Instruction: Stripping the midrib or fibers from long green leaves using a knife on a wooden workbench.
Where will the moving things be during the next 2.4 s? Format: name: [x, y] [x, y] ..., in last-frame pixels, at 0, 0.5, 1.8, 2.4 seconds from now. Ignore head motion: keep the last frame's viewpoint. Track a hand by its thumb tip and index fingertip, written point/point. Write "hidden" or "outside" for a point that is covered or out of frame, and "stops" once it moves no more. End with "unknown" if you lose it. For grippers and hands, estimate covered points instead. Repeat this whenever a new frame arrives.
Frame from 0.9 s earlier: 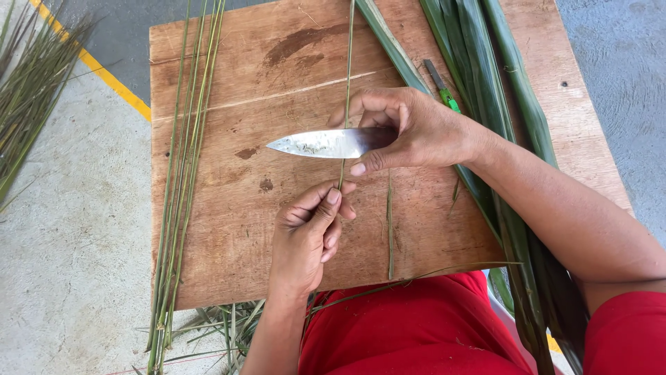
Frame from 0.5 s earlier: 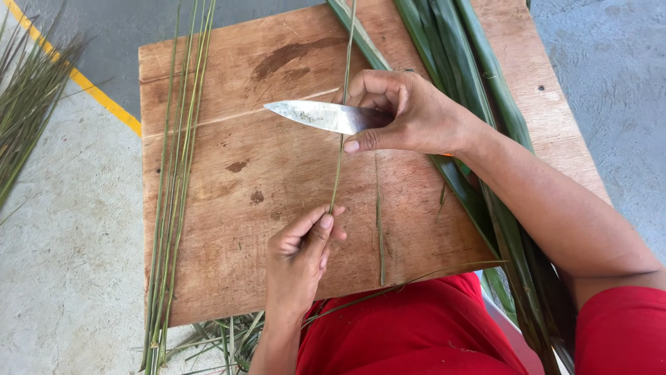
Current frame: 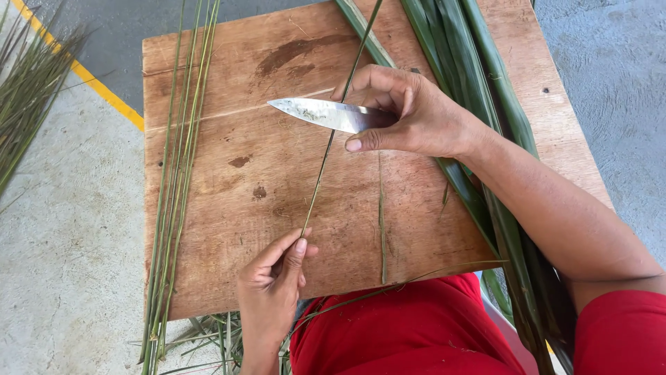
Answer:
knife with orange handle: [350, 118] [365, 85] [342, 144] [339, 147]
thin green leaf midrib: [329, 144] [333, 147] [342, 126] [339, 128]
left hand: [303, 245]/[306, 228] [300, 258]/[308, 243] [332, 177]/[343, 165] [328, 173]/[347, 174]
right hand: [348, 152]/[341, 110] [355, 122]/[348, 72] [347, 171]/[336, 124] [342, 176]/[334, 141]

